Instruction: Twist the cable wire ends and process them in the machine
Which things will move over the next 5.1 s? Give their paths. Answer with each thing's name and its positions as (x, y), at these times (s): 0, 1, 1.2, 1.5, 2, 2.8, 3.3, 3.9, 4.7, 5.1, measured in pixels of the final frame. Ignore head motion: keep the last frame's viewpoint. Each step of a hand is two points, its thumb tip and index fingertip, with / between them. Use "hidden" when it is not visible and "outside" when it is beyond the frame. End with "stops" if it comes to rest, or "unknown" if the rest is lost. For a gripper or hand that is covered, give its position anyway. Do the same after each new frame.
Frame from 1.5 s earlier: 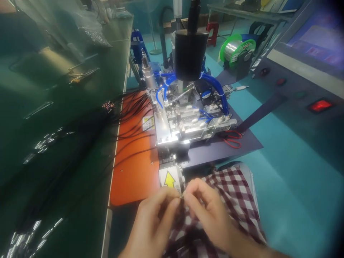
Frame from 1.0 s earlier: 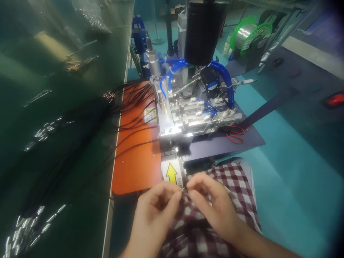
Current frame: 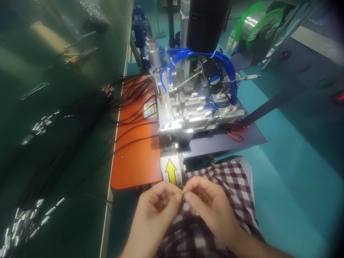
thin black cable with stripped wire ends: (183, 192) (183, 195) (182, 195) (182, 193) (183, 196) (189, 212) (183, 198) (177, 192) stops
left hand: (183, 193)/(182, 202) (183, 197)/(183, 203) (182, 196)/(181, 199) (180, 196)/(178, 200) (181, 195)/(179, 201) (189, 211)/(184, 216) (180, 196)/(179, 205) (172, 190)/(173, 198) (175, 192)/(175, 197) (175, 193)/(174, 199)
right hand: (185, 194)/(187, 198) (187, 193)/(190, 202) (187, 190)/(190, 202) (189, 192)/(188, 198) (188, 201)/(189, 210) (187, 203)/(189, 210) (188, 185)/(186, 188) (182, 191)/(180, 195) (182, 191)/(181, 196) (181, 194)/(180, 196)

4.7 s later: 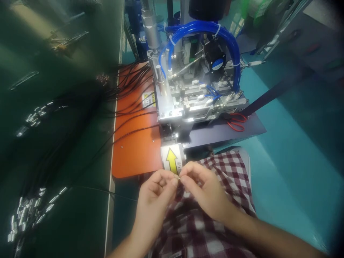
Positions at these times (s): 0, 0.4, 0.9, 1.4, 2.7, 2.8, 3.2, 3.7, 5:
thin black cable with stripped wire ends: (178, 178) (179, 178) (178, 178) (178, 177) (178, 134) stops
left hand: (176, 179)/(176, 184) (176, 180)/(175, 185) (174, 178)/(175, 185) (175, 179)/(175, 186) (175, 135)/(176, 136) (174, 135)/(174, 137) (166, 136)/(174, 135) (165, 138)/(173, 136) (163, 138)/(172, 136)
right hand: (182, 177)/(182, 182) (182, 181)/(181, 182) (180, 180)/(184, 183) (180, 179)/(182, 182) (181, 132)/(181, 137) stops

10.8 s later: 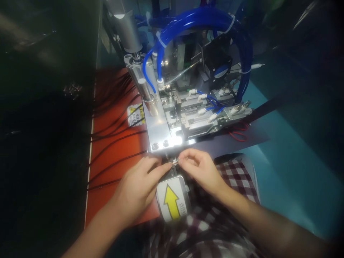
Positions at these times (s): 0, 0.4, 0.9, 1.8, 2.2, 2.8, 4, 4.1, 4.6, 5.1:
left hand: (158, 173)/(170, 167) (157, 173)/(170, 167) (157, 173)/(170, 166) (158, 172)/(170, 166) (155, 175)/(173, 163) (156, 175)/(173, 164) (154, 175)/(172, 163) (154, 176)/(173, 162) (155, 177)/(173, 162) (152, 180)/(173, 163)

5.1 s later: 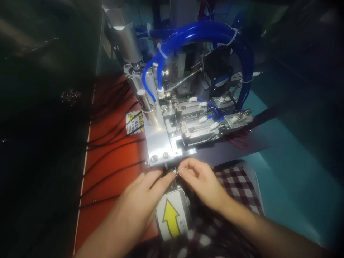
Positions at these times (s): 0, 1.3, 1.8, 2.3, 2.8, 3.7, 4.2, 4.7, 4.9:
left hand: (151, 193)/(173, 175) (151, 192)/(173, 173) (153, 188)/(172, 174) (154, 188)/(171, 176) (155, 188)/(172, 176) (154, 188)/(172, 175) (155, 188)/(173, 173) (154, 188)/(174, 173) (157, 190)/(173, 175)

